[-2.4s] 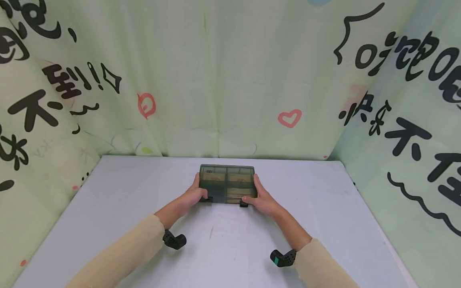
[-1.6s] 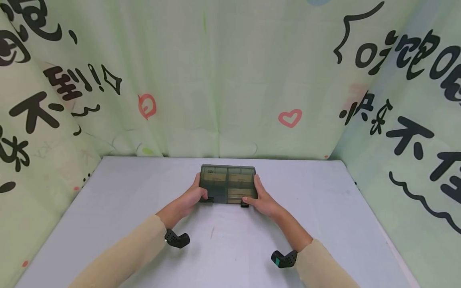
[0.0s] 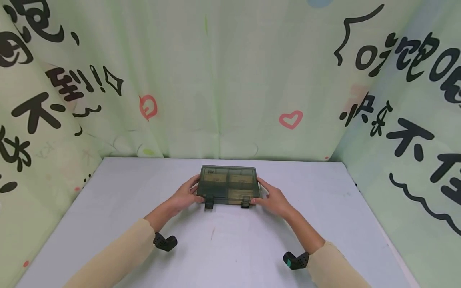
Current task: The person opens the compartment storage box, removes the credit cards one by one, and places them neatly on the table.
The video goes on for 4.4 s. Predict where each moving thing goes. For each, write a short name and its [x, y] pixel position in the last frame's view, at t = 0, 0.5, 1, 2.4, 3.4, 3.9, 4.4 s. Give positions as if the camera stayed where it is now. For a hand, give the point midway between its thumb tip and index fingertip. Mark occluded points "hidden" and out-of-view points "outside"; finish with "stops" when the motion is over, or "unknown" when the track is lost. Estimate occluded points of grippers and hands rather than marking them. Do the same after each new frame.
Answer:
right hand: [260, 187] [262, 183] [266, 170] [259, 162] [256, 176] [253, 175] [251, 176]

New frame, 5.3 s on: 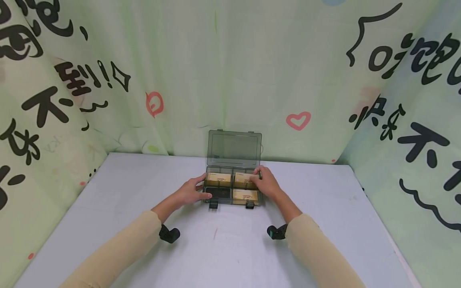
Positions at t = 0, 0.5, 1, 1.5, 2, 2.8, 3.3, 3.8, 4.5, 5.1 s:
yellow credit card: [246, 179] [246, 179] [248, 176] [258, 167] [267, 169] [275, 175] [276, 182] [274, 181] [274, 184] [274, 185]
right hand: [259, 176] [261, 178] [263, 173] [271, 166] [280, 167] [289, 170] [289, 178] [287, 178] [286, 182] [286, 182]

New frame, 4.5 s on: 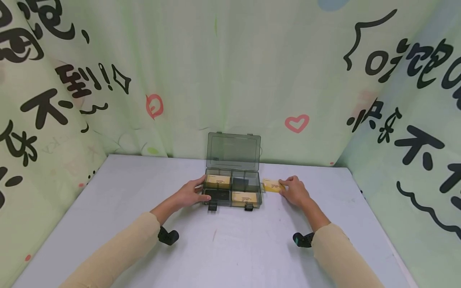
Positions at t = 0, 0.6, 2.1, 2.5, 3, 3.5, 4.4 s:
right hand: [285, 184] [285, 184] [264, 189] [259, 192] [257, 194] [257, 195] [261, 194]

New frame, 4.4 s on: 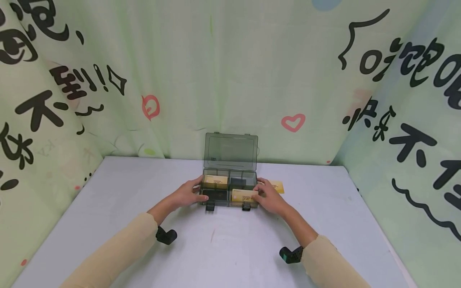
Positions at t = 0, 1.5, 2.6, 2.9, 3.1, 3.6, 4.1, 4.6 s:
yellow credit card: [245, 197] [266, 186] [276, 192] [275, 199] [274, 200] [272, 201] stops
right hand: [259, 193] [280, 183] [290, 187] [288, 193] [287, 194] [284, 195] [280, 191] [272, 185]

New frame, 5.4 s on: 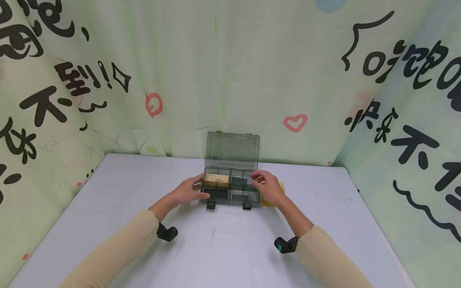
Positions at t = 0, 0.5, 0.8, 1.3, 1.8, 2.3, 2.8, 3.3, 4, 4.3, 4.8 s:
yellow credit card: [217, 179] [217, 179] [217, 179] [217, 179] [216, 180] [217, 179] [218, 177] [219, 175] [232, 169] [237, 170] [252, 174]
right hand: [256, 179] [247, 176] [241, 175] [235, 176] [232, 177] [232, 177] [234, 175] [235, 173] [248, 168] [253, 168] [268, 171]

